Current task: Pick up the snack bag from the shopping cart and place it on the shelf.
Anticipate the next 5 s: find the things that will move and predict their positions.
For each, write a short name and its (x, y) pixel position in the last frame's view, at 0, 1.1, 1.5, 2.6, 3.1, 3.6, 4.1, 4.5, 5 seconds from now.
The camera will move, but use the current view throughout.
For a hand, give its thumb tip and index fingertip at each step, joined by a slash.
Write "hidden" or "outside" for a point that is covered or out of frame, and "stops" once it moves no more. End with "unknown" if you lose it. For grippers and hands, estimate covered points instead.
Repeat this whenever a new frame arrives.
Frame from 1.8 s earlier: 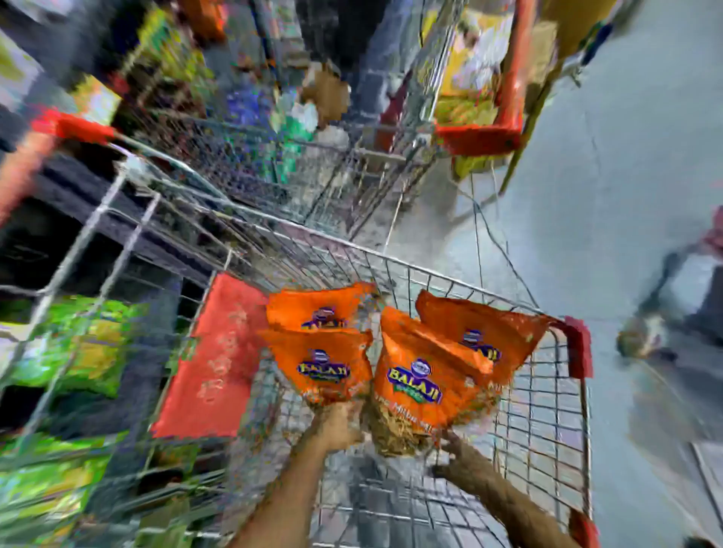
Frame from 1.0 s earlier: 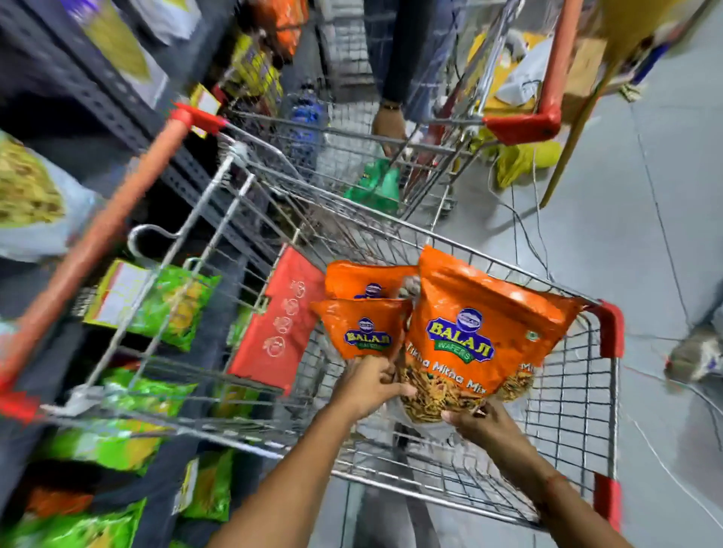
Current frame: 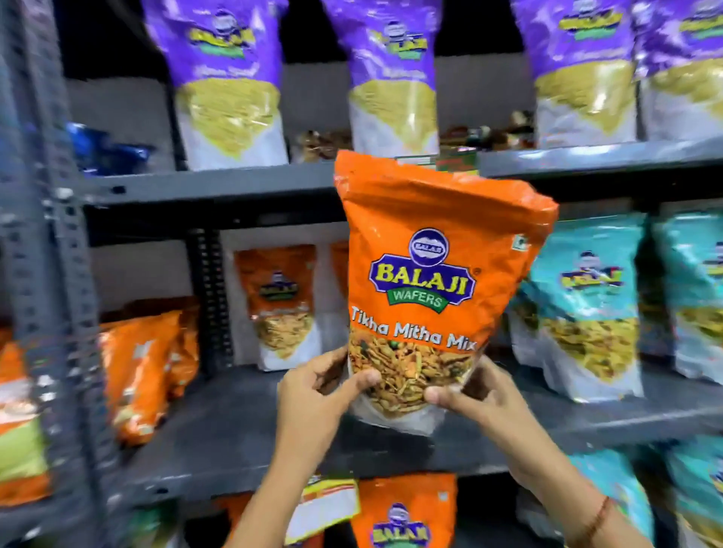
orange Balaji Tikha Mitha Mix bag: (427, 288) (261, 316) (258, 315) hidden hidden hidden hidden hidden (265, 320)
orange Balaji Tikha Mitha Mix bag: outside outside outside outside outside outside outside outside (453, 303)
left hand: (380, 376)/(368, 351) (253, 351)/(249, 360) (251, 348)/(250, 359) outside outside outside outside outside (417, 364)/(407, 341)
right hand: (428, 400)/(432, 360) (281, 356)/(282, 339) (278, 358)/(284, 341) outside unknown

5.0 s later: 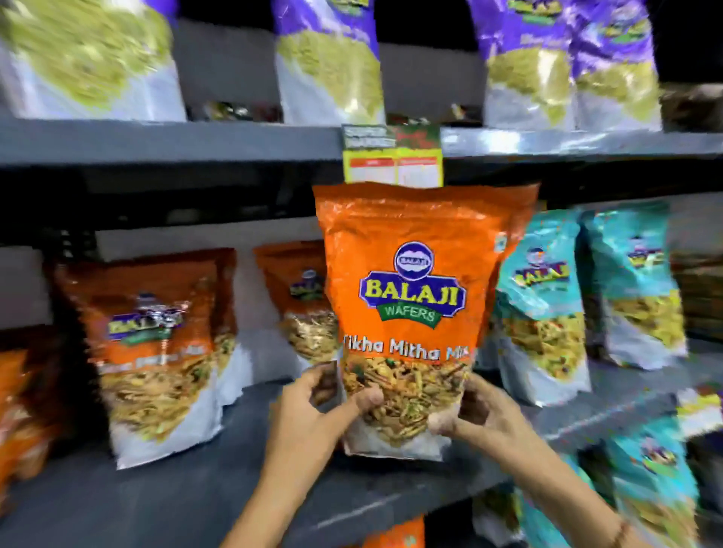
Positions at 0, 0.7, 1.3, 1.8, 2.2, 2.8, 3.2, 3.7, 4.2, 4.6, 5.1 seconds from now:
orange Balaji Tikha Mitha Mix bag: (412, 316) (348, 330) (349, 329) (378, 344) stops
orange Balaji Tikha Mitha Mix bag: hidden hidden hidden hidden hidden hidden hidden outside (359, 310) (252, 357) (254, 362)
left hand: (379, 401)/(360, 369) (335, 360)/(323, 369) (353, 354)/(323, 329) outside unknown
right hand: (430, 431)/(426, 386) (366, 381)/(362, 364) (400, 358)/(420, 326) outside unknown

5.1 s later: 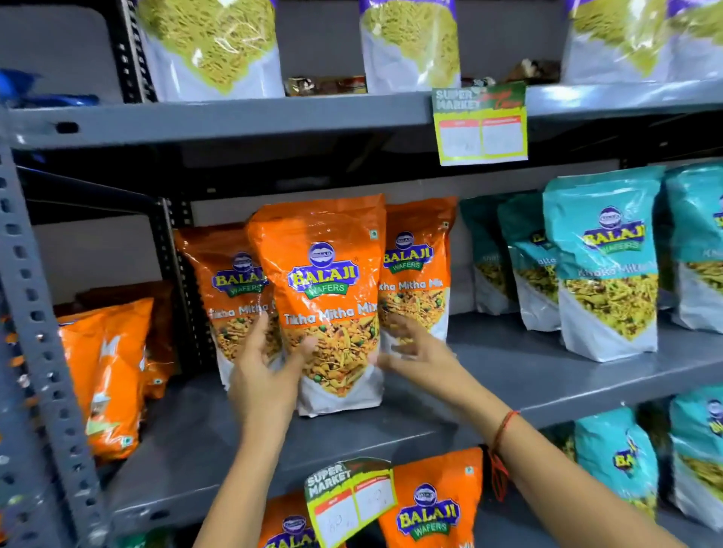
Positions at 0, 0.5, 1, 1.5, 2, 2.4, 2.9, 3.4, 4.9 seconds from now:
orange Balaji Tikha Mitha Mix bag: (226, 299) hidden hidden hidden hidden hidden hidden hidden (243, 302)
orange Balaji Tikha Mitha Mix bag: outside outside outside outside outside outside (613, 256) (510, 283) (519, 282)
left hand: (324, 328)/(282, 299) outside outside outside outside outside (590, 346)/(572, 314) (504, 327)/(491, 308) (200, 339)/(217, 347)
right hand: (376, 350)/(389, 308) outside outside outside outside outside (668, 372)/(668, 330) (551, 336)/(550, 320) (220, 357)/(231, 344)

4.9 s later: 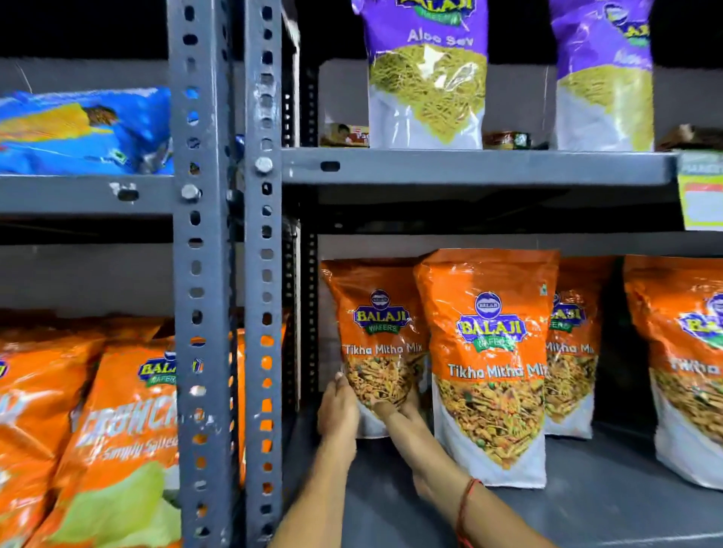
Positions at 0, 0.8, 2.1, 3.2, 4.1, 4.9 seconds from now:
orange Balaji Tikha Mitha Mix bag: (380, 342) (391, 344) hidden hidden (457, 350) (457, 350)
orange Balaji Tikha Mitha Mix bag: (574, 345) (574, 345) (574, 345) (565, 339) (522, 339) (556, 336)
orange Balaji Tikha Mitha Mix bag: (489, 364) (489, 364) (406, 368) (415, 369) stops
left hand: (335, 375)/(342, 384) (365, 360)/(367, 348) (399, 465)/(379, 422) (559, 380)/(528, 344) (548, 396)/(497, 387) (557, 383)/(520, 361)
right hand: (373, 401)/(377, 387) (419, 418)/(425, 364) (435, 486)/(436, 419) (565, 386)/(595, 350) (539, 422)/(542, 372) (591, 401)/(608, 345)

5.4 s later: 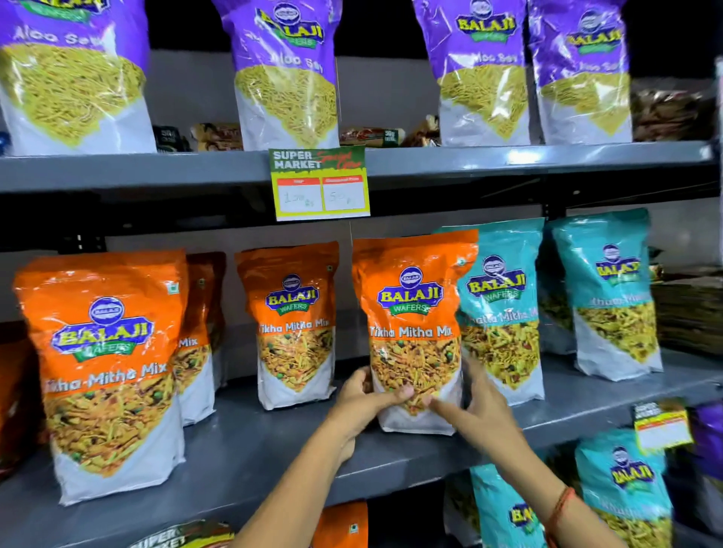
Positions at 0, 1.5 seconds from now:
orange Balaji Tikha Mitha Mix bag: (413, 331) (296, 344)
left hand: (414, 397)/(390, 376) (301, 409)/(274, 391)
right hand: (424, 403)/(448, 345) (312, 438)/(340, 363)

